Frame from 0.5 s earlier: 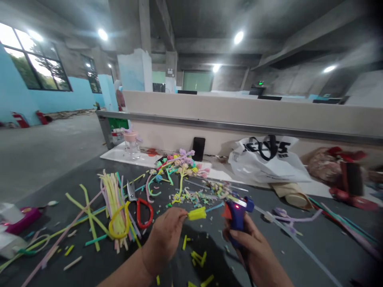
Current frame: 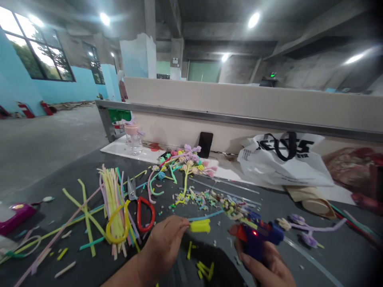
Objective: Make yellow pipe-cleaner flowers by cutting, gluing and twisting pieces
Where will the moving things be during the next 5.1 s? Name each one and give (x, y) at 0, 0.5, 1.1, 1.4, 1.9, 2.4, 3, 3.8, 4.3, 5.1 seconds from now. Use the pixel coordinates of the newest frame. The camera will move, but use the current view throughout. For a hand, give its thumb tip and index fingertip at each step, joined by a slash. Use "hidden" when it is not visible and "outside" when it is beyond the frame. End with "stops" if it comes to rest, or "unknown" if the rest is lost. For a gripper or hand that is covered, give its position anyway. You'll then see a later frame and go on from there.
yellow pipe-cleaner flower with stem: (191, 226) (192, 231) (186, 217) (187, 217) (180, 210) (180, 212) (180, 213) (184, 219) (187, 220) (187, 221)
blue hot glue gun: (256, 234) (253, 239) (249, 244) (241, 249) (239, 250) (234, 250) (239, 247) (234, 245) (242, 248) (236, 252)
left hand: (182, 231)/(190, 228) (180, 235)/(191, 228) (190, 218)/(182, 229) (189, 219)/(181, 230) (183, 214)/(180, 223) (183, 216)/(181, 221) (183, 216)/(180, 222) (188, 223)/(181, 226) (190, 223)/(183, 231) (190, 224)/(183, 232)

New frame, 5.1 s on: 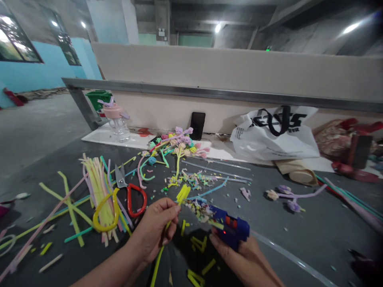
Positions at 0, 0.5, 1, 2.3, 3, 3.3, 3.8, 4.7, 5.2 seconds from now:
yellow pipe-cleaner flower with stem: (179, 203) (180, 204) (180, 201) (185, 221) (194, 237) (195, 239) (194, 242) (195, 247) (194, 246)
blue hot glue gun: (229, 226) (229, 223) (231, 223) (284, 250) stops
short yellow pipe-cleaner piece: (208, 267) (208, 267) (208, 267) (208, 267) (217, 242) (208, 240) (203, 241) hidden hidden
left hand: (182, 205)/(174, 213) (182, 205)/(175, 214) (180, 205)/(175, 217) (188, 231)/(180, 233) (193, 246)/(184, 246) (194, 247)/(187, 248) (194, 249)/(188, 250) (187, 254)/(190, 254) (188, 255)/(189, 252)
right hand: (214, 233)/(207, 227) (213, 231)/(208, 228) (218, 232)/(214, 230) (235, 275)/(226, 264) (231, 249)/(222, 251) (225, 242)/(213, 244) (221, 246)/(208, 246) (215, 243)/(207, 240) (213, 243)/(207, 239)

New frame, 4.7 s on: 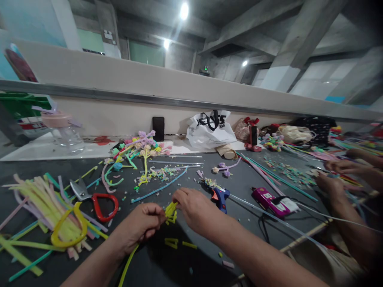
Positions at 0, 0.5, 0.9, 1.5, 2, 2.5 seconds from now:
yellow pipe-cleaner flower with stem: (168, 214) (167, 214) (166, 213) (168, 208) (165, 204) (171, 199)
left hand: (162, 223)/(164, 221) (163, 223)/(164, 220) (165, 216)/(163, 217) (168, 212)/(163, 218) (166, 208)/(166, 214) (173, 204)/(175, 207)
right hand: (180, 204)/(175, 205) (179, 205)/(175, 205) (186, 198)/(183, 200) (184, 204)/(182, 201) (198, 206)/(197, 206) (159, 223)/(158, 225)

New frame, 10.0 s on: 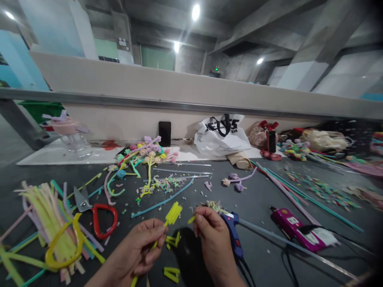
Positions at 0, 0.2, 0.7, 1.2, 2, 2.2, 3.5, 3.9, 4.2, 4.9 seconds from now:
yellow pipe-cleaner flower with stem: (168, 222) (171, 224) (174, 231) (174, 233) (175, 235) (175, 235) (173, 229) (174, 230) (176, 231) (177, 233)
short yellow pipe-cleaner piece: (192, 219) (192, 222) (184, 224) (183, 226) hidden hidden hidden hidden hidden hidden
left hand: (168, 224)/(162, 236) (172, 228)/(164, 239) (175, 233)/(168, 244) (176, 235)/(170, 243) (176, 237)/(169, 247) (177, 238)/(169, 249) (162, 237)/(171, 233) (163, 239)/(171, 234) (169, 244)/(174, 230) (168, 241)/(178, 239)
right hand: (196, 215)/(197, 212) (195, 217)/(197, 213) (189, 221)/(192, 226) (188, 220)/(190, 222) (186, 221)/(190, 221) (186, 221)/(190, 220) (186, 239)/(185, 214) (184, 234)/(183, 227) (184, 233)/(183, 229) (181, 235)/(181, 232)

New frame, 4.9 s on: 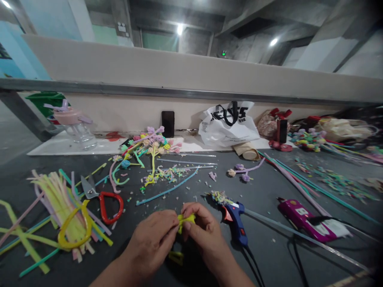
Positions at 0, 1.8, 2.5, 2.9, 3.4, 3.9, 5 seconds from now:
yellow pipe-cleaner flower with stem: (181, 221) (158, 199) (143, 189) (145, 192) (148, 191) (146, 189) (157, 195)
left hand: (173, 229)/(182, 226) (159, 200)/(156, 200) (142, 191)/(140, 191) (142, 192)/(140, 195) (142, 195)/(143, 193) (142, 192)/(141, 193) (151, 203)/(150, 201)
right hand: (185, 223)/(186, 220) (202, 263)/(200, 273) (165, 189)/(169, 194) (173, 187)/(174, 184) (183, 187)/(185, 178) (178, 184)/(176, 201) (159, 199)/(154, 201)

